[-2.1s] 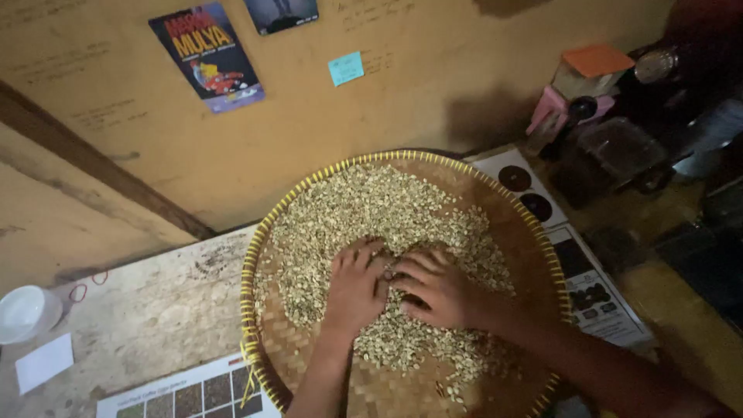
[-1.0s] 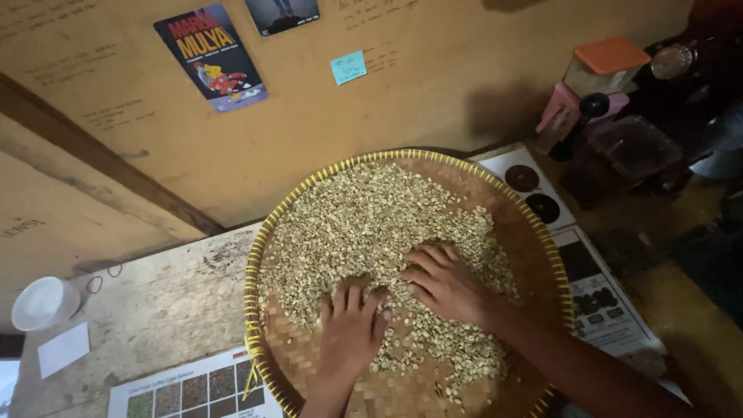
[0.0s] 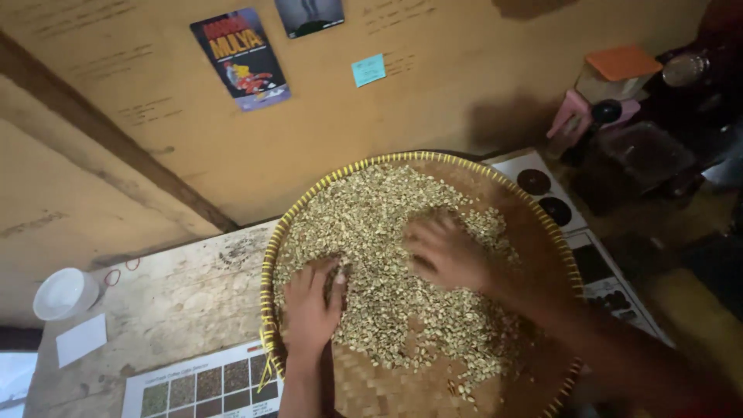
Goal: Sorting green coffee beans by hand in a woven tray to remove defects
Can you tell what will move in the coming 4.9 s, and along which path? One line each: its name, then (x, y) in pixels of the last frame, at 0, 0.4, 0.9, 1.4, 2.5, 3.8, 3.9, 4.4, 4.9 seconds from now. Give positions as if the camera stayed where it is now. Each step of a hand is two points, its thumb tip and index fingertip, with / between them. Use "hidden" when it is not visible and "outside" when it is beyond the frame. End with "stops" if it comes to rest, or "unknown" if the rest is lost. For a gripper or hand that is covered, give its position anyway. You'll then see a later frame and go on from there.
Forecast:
left hand: (339, 281)/(336, 263) (330, 274)/(325, 258) (335, 277)/(333, 259) (415, 329)/(406, 290) (381, 294)/(391, 282) (365, 264)/(372, 248) (367, 264)/(372, 252) stops
right hand: (408, 264)/(402, 245) (334, 215)/(341, 187) (386, 326)/(371, 312) (431, 312)/(414, 284) (472, 314)/(485, 296) (458, 315)/(443, 308) (469, 298)/(453, 287) (502, 327)/(477, 316) (483, 334)/(476, 327)

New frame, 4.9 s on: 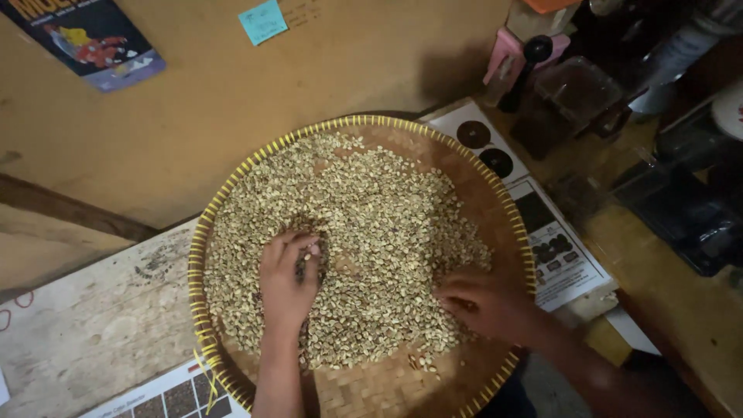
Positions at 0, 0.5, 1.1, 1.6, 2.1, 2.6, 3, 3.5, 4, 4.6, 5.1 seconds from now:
left hand: (315, 254)/(315, 239) (314, 255)/(315, 237) (314, 253)/(316, 239) (391, 268)/(394, 245) (369, 271)/(372, 243) (333, 258)/(339, 253) (332, 254)/(340, 239) (333, 244)/(339, 236) stops
right hand: (440, 302)/(433, 296) (452, 372)/(458, 380) (466, 292)/(457, 288) (419, 288)/(414, 280) (403, 228)/(405, 232) (391, 229)/(391, 228) (393, 230)/(396, 232) (401, 229)/(398, 231) (402, 238)/(404, 236) (382, 248)/(384, 246) (400, 234)/(398, 233)

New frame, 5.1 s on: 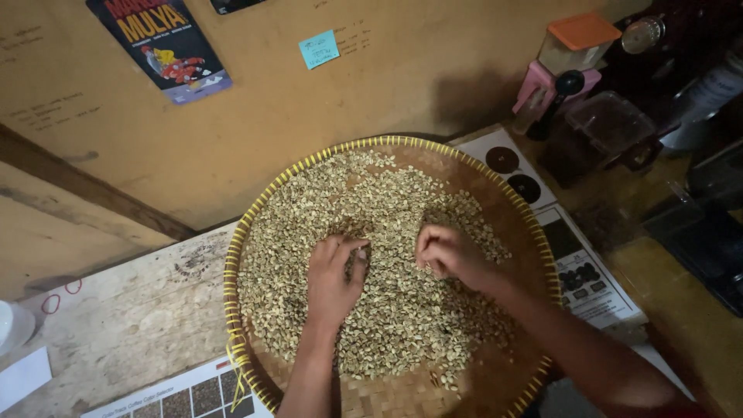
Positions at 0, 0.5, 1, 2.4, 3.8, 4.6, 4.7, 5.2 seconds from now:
left hand: (359, 255)/(367, 245) (362, 258)/(367, 247) (361, 259)/(368, 248) (361, 256)/(367, 248) (361, 257)/(363, 245) (344, 260)/(353, 253) (334, 256)/(337, 262) (311, 248)/(313, 236)
right hand: (427, 252)/(424, 251) (411, 277)/(413, 277) (421, 282)/(425, 287) (423, 283)/(425, 291) (620, 191)/(610, 188) (486, 243)/(475, 230) (427, 258)/(423, 228) (364, 371)/(335, 338)

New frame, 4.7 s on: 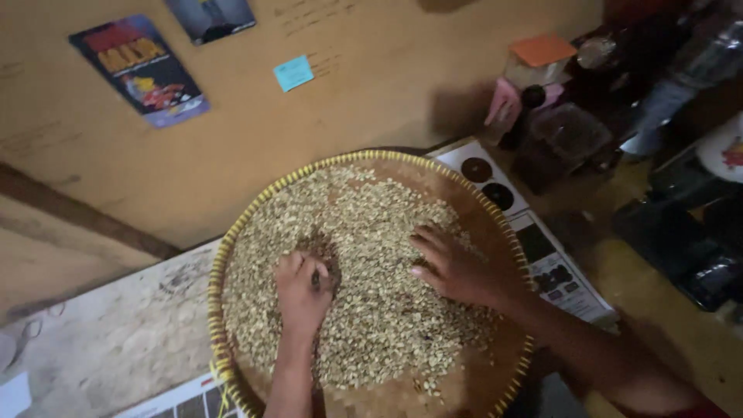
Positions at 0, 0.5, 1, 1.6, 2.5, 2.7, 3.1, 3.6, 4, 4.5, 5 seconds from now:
pile of green coffee beans: (358, 276) (355, 273) (358, 270) (357, 254) (348, 270) (353, 267) (355, 266) (349, 280) (344, 281) stops
left hand: (318, 269)/(321, 274) (294, 262)/(295, 250) (274, 262)/(273, 254) (241, 267)/(227, 260) (409, 297)/(402, 271) (359, 284)/(358, 263) (317, 263)/(312, 253) (283, 253)/(287, 242) (282, 259)/(295, 244) (412, 301)/(410, 276) (360, 278)/(356, 261)
right hand: (408, 266)/(404, 237) (349, 381)/(319, 349) (337, 334)/(326, 311) (260, 320)/(258, 295) (412, 239)/(412, 223) (407, 243)/(407, 217) (384, 256)/(376, 240) (315, 248)/(311, 235) (389, 299)/(375, 273) (424, 280)/(411, 256) (448, 338)/(441, 343)

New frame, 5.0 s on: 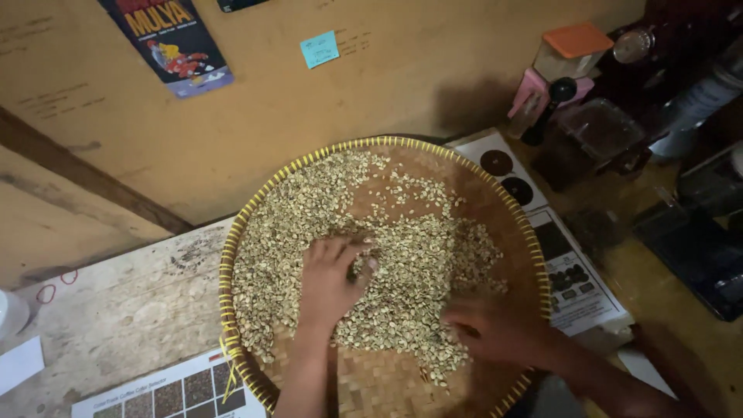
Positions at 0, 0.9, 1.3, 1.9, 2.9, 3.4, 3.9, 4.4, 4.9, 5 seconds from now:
pile of green coffee beans: (358, 258) (374, 250) (376, 243) (366, 253) stops
left hand: (374, 261)/(371, 245) (265, 238)/(257, 230) (233, 244)/(227, 238) (275, 233)/(272, 226) (369, 262)/(367, 246) (348, 248)/(348, 245) (342, 245)/(341, 239) stops
right hand: (459, 327)/(452, 332) (313, 370)/(302, 353) (284, 324)/(275, 302) (353, 242)/(353, 221) (399, 237)/(396, 232) (401, 237)/(396, 234) (391, 252)/(391, 246) (369, 306)/(376, 302) (371, 301)/(377, 300) (377, 302)/(382, 301)

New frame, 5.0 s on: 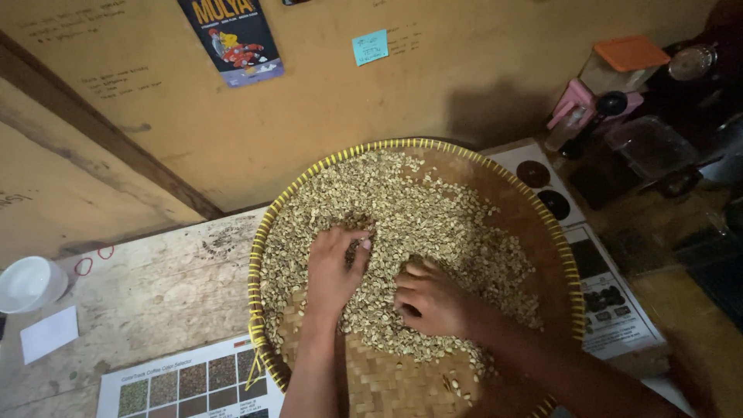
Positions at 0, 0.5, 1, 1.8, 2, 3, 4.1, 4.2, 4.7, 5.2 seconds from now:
left hand: (367, 246)/(368, 238) (366, 245)/(367, 237) (367, 246)/(368, 239) (366, 245)/(366, 238) (366, 245)/(366, 238) (365, 243)/(365, 237) (366, 245)/(366, 238) (369, 246)/(368, 237) (404, 264)/(400, 248) (433, 279)/(433, 266)
right hand: (400, 309)/(405, 308) (385, 295)/(391, 294) (388, 295)/(397, 295) (393, 299)/(397, 297) (397, 300)/(399, 298) (406, 278)/(403, 273) (413, 274)/(417, 266) (419, 273)/(423, 265) (441, 245)/(430, 243) (440, 302)/(440, 305)

